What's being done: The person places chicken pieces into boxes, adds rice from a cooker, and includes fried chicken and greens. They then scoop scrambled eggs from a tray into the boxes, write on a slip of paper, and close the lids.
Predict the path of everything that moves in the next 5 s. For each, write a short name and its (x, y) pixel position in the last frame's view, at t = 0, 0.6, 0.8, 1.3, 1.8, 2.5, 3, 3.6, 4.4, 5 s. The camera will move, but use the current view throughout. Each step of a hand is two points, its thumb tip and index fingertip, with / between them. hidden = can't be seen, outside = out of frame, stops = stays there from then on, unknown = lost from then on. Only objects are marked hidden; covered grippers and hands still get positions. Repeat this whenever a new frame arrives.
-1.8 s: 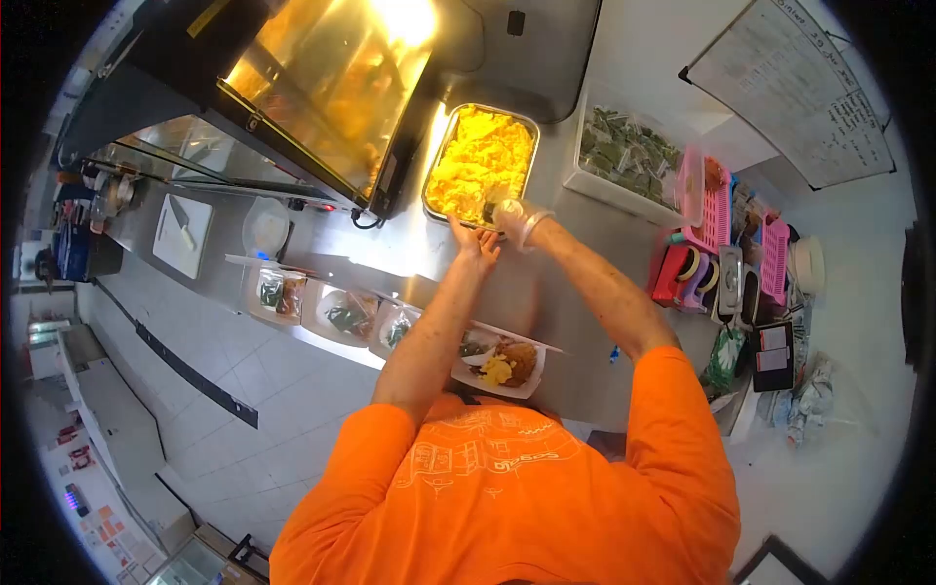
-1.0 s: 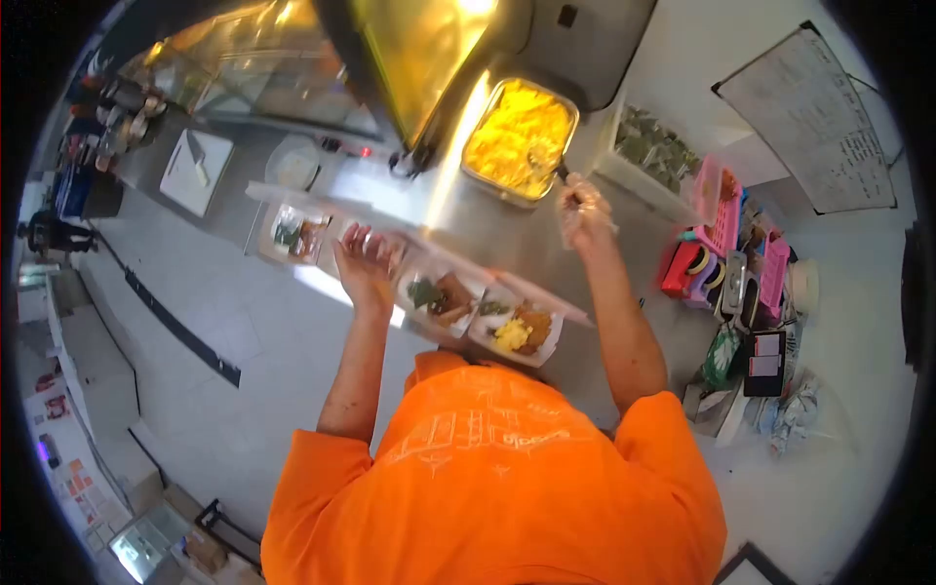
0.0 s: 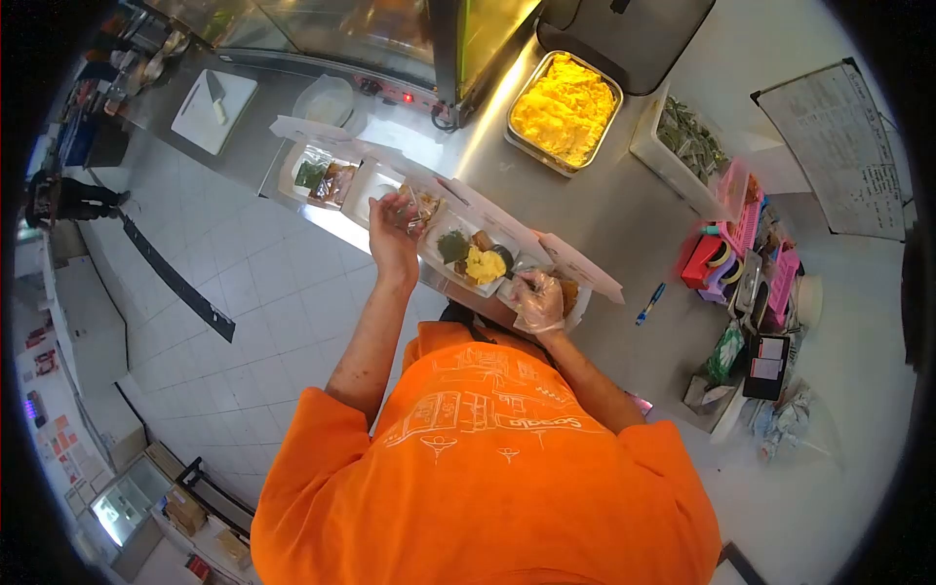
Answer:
black serving spoon: (505, 263) (476, 256) (477, 253) (506, 234) (571, 131) (575, 139) (517, 156) (405, 221) (581, 117) (552, 152)
left hand: (371, 201)/(393, 196) (387, 155)/(409, 152) (369, 174)/(390, 170) (400, 144)/(429, 139) (532, 129)/(561, 129) (511, 129)/(530, 139) (250, 206)/(268, 200) (241, 199)/(256, 195) (413, 101)/(431, 107) (466, 140)/(483, 143)
right hand: (517, 282)/(516, 277) (501, 275)/(493, 265) (501, 270)/(498, 261) (534, 250)/(533, 247) (578, 143)/(576, 137) (591, 141)/(592, 141) (518, 159)/(516, 160) (397, 244)/(394, 234) (599, 128)/(599, 127) (562, 162)/(562, 163)

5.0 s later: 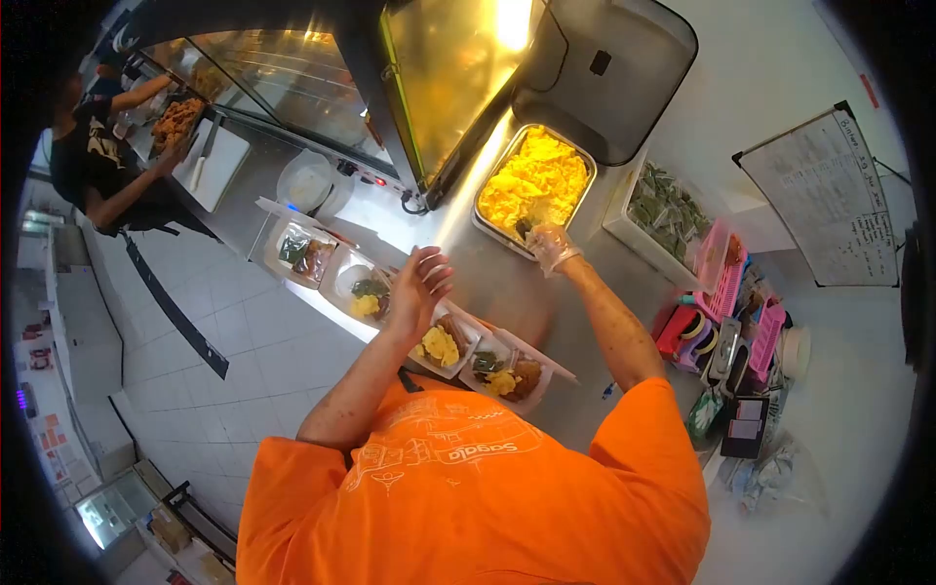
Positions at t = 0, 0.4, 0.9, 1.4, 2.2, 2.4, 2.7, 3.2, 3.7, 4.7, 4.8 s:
black serving spoon: (525, 228) (528, 222) (340, 257) (299, 268) (481, 225) (523, 218) stops
white paper slip: hidden hidden hidden hidden hidden hidden (116, 43) (116, 43) (127, 36) (544, 451) (570, 444)
left hand: (416, 251)/(434, 250) (319, 292)/(333, 287) (184, 315)/(194, 307) (165, 302)/(175, 296) (387, 355)/(413, 326) (366, 325)/(386, 286) (260, 251)/(328, 223) (299, 176)/(289, 172) unknown
right hand: (531, 243)/(531, 243) (538, 226)/(541, 226) (337, 269)/(341, 268) (287, 283)/(286, 278) (455, 233)/(479, 218) (387, 253)/(404, 239) (302, 219)/(326, 186) (330, 248)/(331, 233) (458, 313)/(474, 301) (625, 380)/(631, 378) (630, 390)/(634, 384)

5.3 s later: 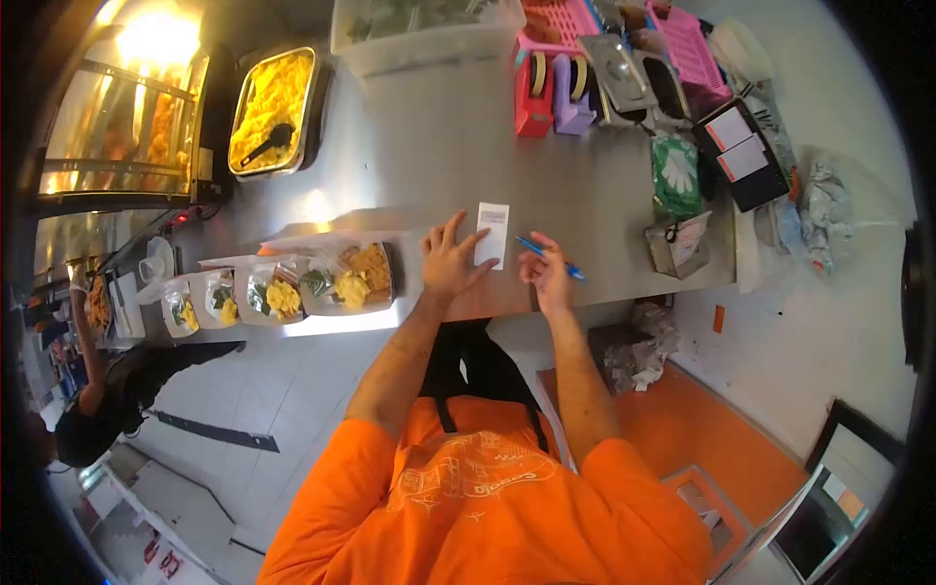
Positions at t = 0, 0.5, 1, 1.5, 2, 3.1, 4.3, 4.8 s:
orange takeaway box: (351, 278) (351, 278) (351, 278) (351, 278) (351, 278) (354, 274) (416, 273) (415, 283)
white paper slip: (491, 235) (491, 232) (491, 232) (492, 232) (494, 232) (517, 189) stops
blue pen: (550, 257) (501, 284) (513, 285) (513, 288) (522, 281) (495, 186) stops
left hand: (492, 260)/(485, 231) (489, 256)/(487, 228) (490, 259)/(486, 229) (490, 261)/(486, 230) (491, 261)/(488, 226) (322, 318)/(319, 302) (361, 292)/(364, 277) (384, 311)/(406, 278)
right hand: (549, 247)/(543, 248) (490, 250)/(496, 260) (506, 250)/(508, 262) (506, 250)/(507, 265) (512, 250)/(512, 264) (376, 312)/(350, 289) (463, 262)/(465, 256) (450, 307)/(437, 285)

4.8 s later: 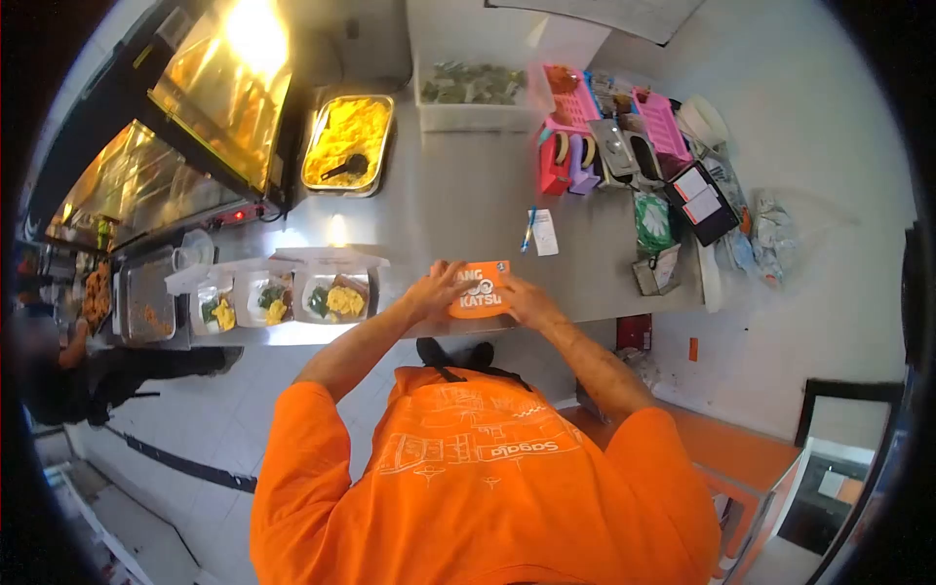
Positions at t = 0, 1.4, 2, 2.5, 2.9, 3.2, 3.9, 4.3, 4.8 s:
orange takeaway box: (478, 290) (482, 225) (479, 198) (492, 200) (500, 160) stops
orange takeaway box: (336, 297) (336, 297) (336, 297) (336, 297) (336, 297) (339, 294) (403, 265) (408, 263) (413, 267)
left hand: (452, 310)/(476, 282) (494, 256)/(473, 221) (502, 226)/(480, 191) (481, 264)/(461, 239) (302, 329)/(301, 322) (300, 317)/(311, 311) (389, 275)/(374, 264) (361, 271)/(369, 272) (384, 288)/(372, 256)
right hand: (508, 307)/(499, 289) (564, 190)/(560, 197) (496, 222)/(498, 233) (506, 189)/(496, 194) (358, 278)/(345, 229) (371, 315)/(346, 293) (433, 252)/(438, 246) (441, 239)/(443, 237) (444, 261)/(444, 240)

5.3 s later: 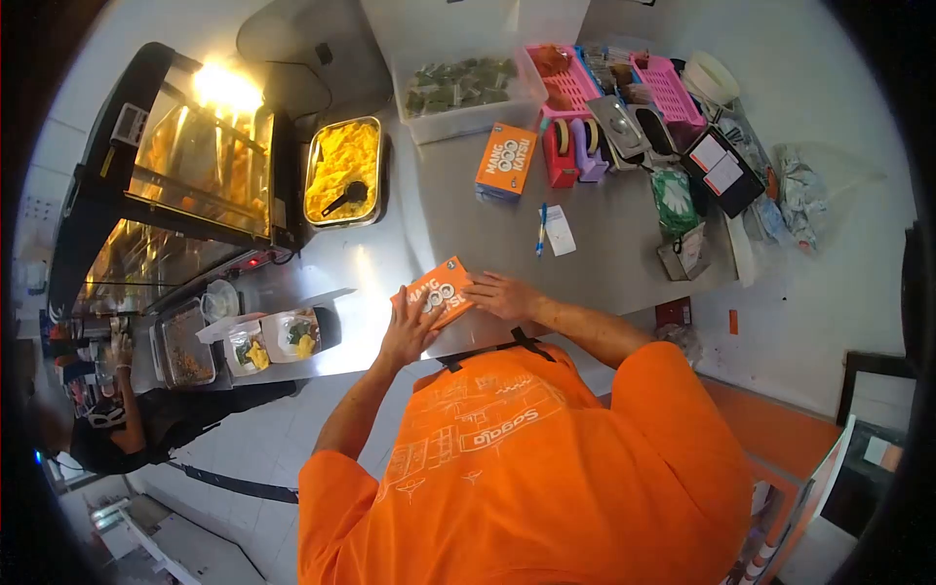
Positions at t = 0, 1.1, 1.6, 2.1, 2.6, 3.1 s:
orange takeaway box: (437, 295) (471, 201) (530, 186) (505, 148) stops
orange takeaway box: (297, 335) (297, 335) (297, 335) (297, 335) (296, 335) (340, 310)
left hand: (438, 331)/(442, 305) (489, 235)/(473, 197) (538, 198)/(515, 172) (464, 185)/(431, 160) (290, 349)/(289, 340) (324, 325)/(302, 311)
right hand: (482, 304)/(471, 292) (545, 192)/(541, 198) (551, 195)/(561, 204) (562, 241)/(561, 244) (340, 353)/(323, 315) (356, 327)/(330, 315)

